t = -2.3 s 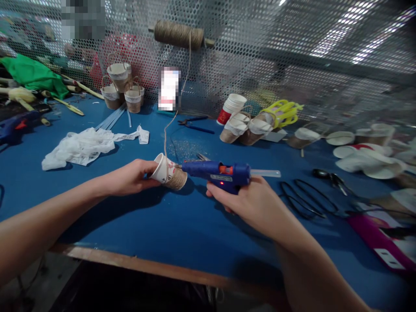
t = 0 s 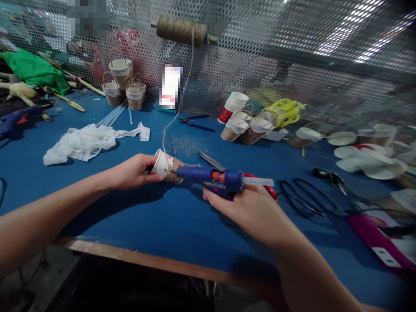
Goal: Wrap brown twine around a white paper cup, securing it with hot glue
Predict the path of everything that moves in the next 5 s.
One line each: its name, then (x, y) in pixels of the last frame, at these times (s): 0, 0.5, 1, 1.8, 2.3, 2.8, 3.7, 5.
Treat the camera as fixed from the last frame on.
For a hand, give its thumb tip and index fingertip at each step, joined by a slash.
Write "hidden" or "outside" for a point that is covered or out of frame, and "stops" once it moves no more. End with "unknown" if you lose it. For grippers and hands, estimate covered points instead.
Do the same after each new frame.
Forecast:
twine-wrapped white paper cup: (168, 168) (167, 167) (168, 167) (175, 173) (175, 181) (173, 183) (174, 185) (170, 172)
blue hot glue gun: (215, 179) (212, 183) (221, 162) (229, 145) (228, 152) stops
brown twine strand: (164, 130) (164, 130) (164, 130) (164, 130) (169, 121) (190, 127) (180, 124) (173, 124)
left hand: (164, 179)/(169, 176) (165, 178)/(172, 172) (164, 178)/(169, 174) (166, 182)/(173, 181) (166, 191)/(169, 190) (166, 193)/(173, 188) (164, 197)/(170, 197) (168, 175)/(171, 168)

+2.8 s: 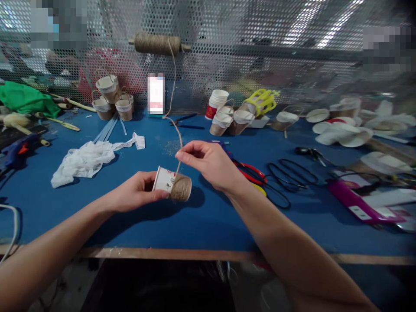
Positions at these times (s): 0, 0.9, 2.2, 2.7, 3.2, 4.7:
twine-wrapped white paper cup: (173, 185) (174, 186) (169, 175) (167, 177) (166, 176) (167, 180)
brown twine strand: (179, 135) (170, 133) (165, 133) stops
left hand: (168, 194)/(174, 188) (168, 198)/(173, 197) (168, 178)/(170, 171) (169, 179)/(170, 175) (169, 180)/(170, 176) (166, 186)/(167, 183)
right hand: (176, 155)/(179, 158) (172, 164)/(176, 167) (172, 188)/(172, 165) (171, 191)/(171, 170) (171, 191)/(171, 170) (169, 194)/(170, 173)

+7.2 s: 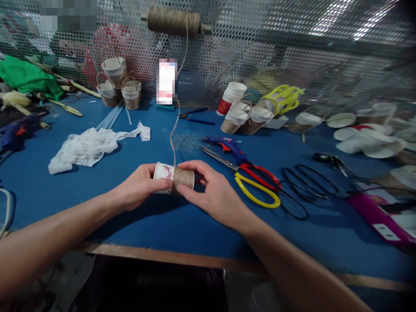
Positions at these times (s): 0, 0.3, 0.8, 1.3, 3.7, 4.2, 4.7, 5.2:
blue hot glue gun: (228, 146) (228, 146) (228, 143) (231, 142) (222, 183) (224, 181) (225, 180) (227, 173)
left hand: (178, 184)/(177, 177) (179, 187)/(180, 178) (175, 190)/(173, 186) (183, 182)/(184, 178) (177, 165)/(183, 173) (177, 166)/(183, 174) (177, 166)/(184, 172) (175, 171)/(184, 178)
right hand: (180, 187)/(178, 169) (201, 160)/(202, 147) (225, 145)/(228, 141) (217, 158)/(217, 162) (222, 183)/(214, 195) (224, 186)/(210, 193) (224, 183)/(214, 194) (219, 183)/(214, 191)

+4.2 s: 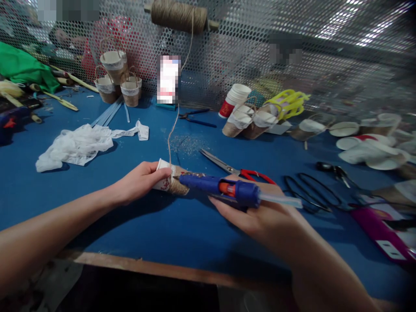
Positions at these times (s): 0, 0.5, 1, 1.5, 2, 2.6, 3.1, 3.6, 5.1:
blue hot glue gun: (224, 189) (225, 188) (228, 180) (229, 176) (228, 175) (232, 182) (228, 171) (228, 170) (231, 178)
left hand: (174, 169)/(180, 177) (174, 170)/(182, 176) (172, 175)/(181, 182) (171, 178)/(179, 186) (173, 180)/(180, 189) (172, 180)/(181, 187) (172, 182)/(178, 188) (171, 184)/(178, 189) (172, 180)/(179, 186)
right hand: (223, 195)/(208, 200) (224, 191)/(212, 202) (219, 190)/(213, 198) (216, 186)/(218, 195) (219, 185)/(223, 197) (223, 200)/(216, 199) (215, 183)/(236, 200) (214, 183)/(234, 197) (224, 186)/(226, 199)

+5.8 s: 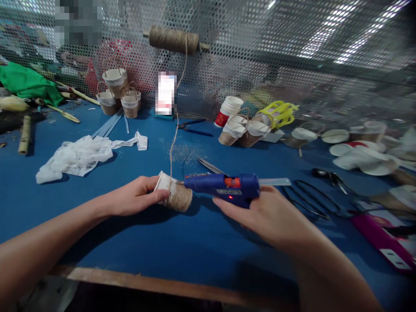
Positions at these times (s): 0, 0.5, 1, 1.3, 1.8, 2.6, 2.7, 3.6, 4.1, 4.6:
twine-wrapped white paper cup: (174, 192) (172, 192) (173, 192) (173, 192) (170, 189) (174, 192) (174, 193) (174, 192) (175, 197) (180, 206)
blue hot glue gun: (228, 186) (227, 195) (228, 191) (227, 191) (223, 201) (222, 179) (220, 176) hidden hidden (228, 162)
brown twine strand: (174, 140) (174, 140) (174, 140) (174, 140) (174, 140) (174, 140) (174, 140) (174, 140) (198, 136) (190, 143)
left hand: (170, 192)/(178, 197) (170, 189)/(180, 194) (169, 189)/(180, 194) (170, 189)/(180, 193) (171, 185)/(180, 187) (169, 191)/(176, 196) (170, 192)/(175, 199) (169, 194)/(174, 201) (172, 188)/(173, 201) (174, 202)/(172, 214)
right hand: (217, 197)/(228, 210) (228, 211)/(212, 211) (221, 199)/(218, 209) (218, 198)/(218, 209) (235, 211)/(212, 217) (211, 194)/(225, 205) (209, 193)/(221, 204) (191, 153)/(195, 161) (192, 163)/(193, 167) (188, 168)/(190, 170)

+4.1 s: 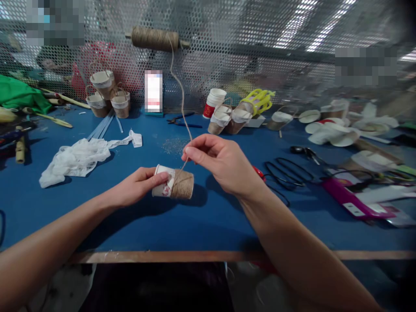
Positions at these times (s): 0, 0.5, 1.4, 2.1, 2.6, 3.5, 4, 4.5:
twine-wrapped white paper cup: (174, 183) (179, 189) (182, 188) (177, 183) (170, 174) (166, 176) stops
blue hot glue gun: hidden (216, 147) (216, 147) (216, 147) (216, 147) (216, 147) (216, 147) (214, 127)
brown twine strand: (187, 126) (181, 133) (178, 134) (174, 136) (164, 128) stops
left hand: (170, 175)/(172, 187) (173, 186)/(173, 198) (172, 197)/(174, 203) (169, 184)/(172, 195) (167, 177)/(172, 172) (166, 180)/(168, 176) (166, 175)/(171, 174) (162, 168)/(171, 170)
right hand: (184, 150)/(186, 153) (182, 154)/(184, 157) (177, 164)/(179, 167) (181, 154)/(179, 162) (172, 177)/(171, 159) (166, 191)/(167, 166) (217, 139)/(219, 139) (215, 143)/(217, 136)

